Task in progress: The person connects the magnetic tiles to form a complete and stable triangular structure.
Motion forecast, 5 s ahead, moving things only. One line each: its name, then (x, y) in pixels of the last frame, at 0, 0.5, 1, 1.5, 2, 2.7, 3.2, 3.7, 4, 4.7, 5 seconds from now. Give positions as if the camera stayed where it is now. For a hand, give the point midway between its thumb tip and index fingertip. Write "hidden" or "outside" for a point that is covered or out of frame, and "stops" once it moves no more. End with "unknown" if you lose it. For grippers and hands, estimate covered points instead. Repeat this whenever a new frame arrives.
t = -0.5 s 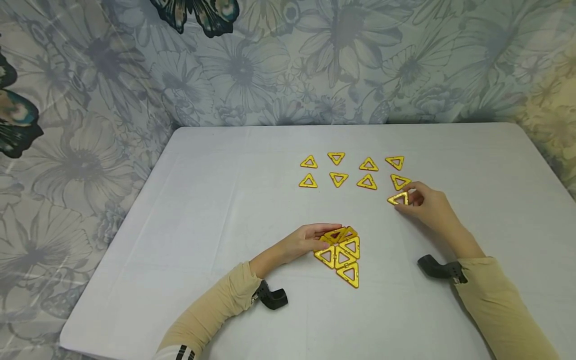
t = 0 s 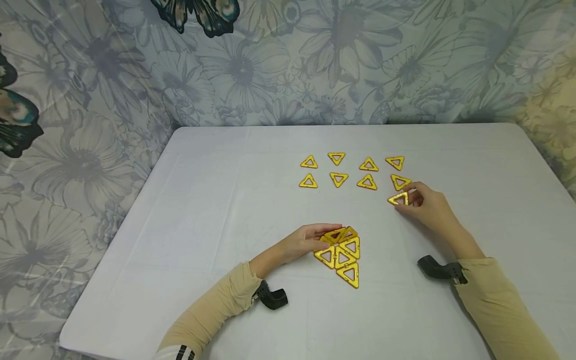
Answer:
yellow triangular magnetic tile: (400, 199) (399, 199) (387, 203) (376, 208) (364, 210) (353, 210) (343, 219) (335, 224) stops
right hand: (410, 199) (408, 199) (394, 202) (383, 207) (372, 208) (364, 208) (355, 218) (345, 222) stops

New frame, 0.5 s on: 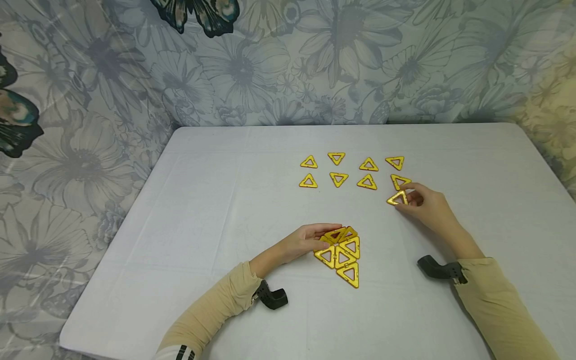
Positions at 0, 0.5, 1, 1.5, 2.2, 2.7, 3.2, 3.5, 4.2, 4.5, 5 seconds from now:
yellow triangular magnetic tile: (399, 199) (387, 203) (376, 208) (364, 210) (353, 210) (343, 219) (335, 224) stops
right hand: (408, 199) (394, 202) (383, 207) (372, 208) (364, 208) (355, 218) (345, 222) stops

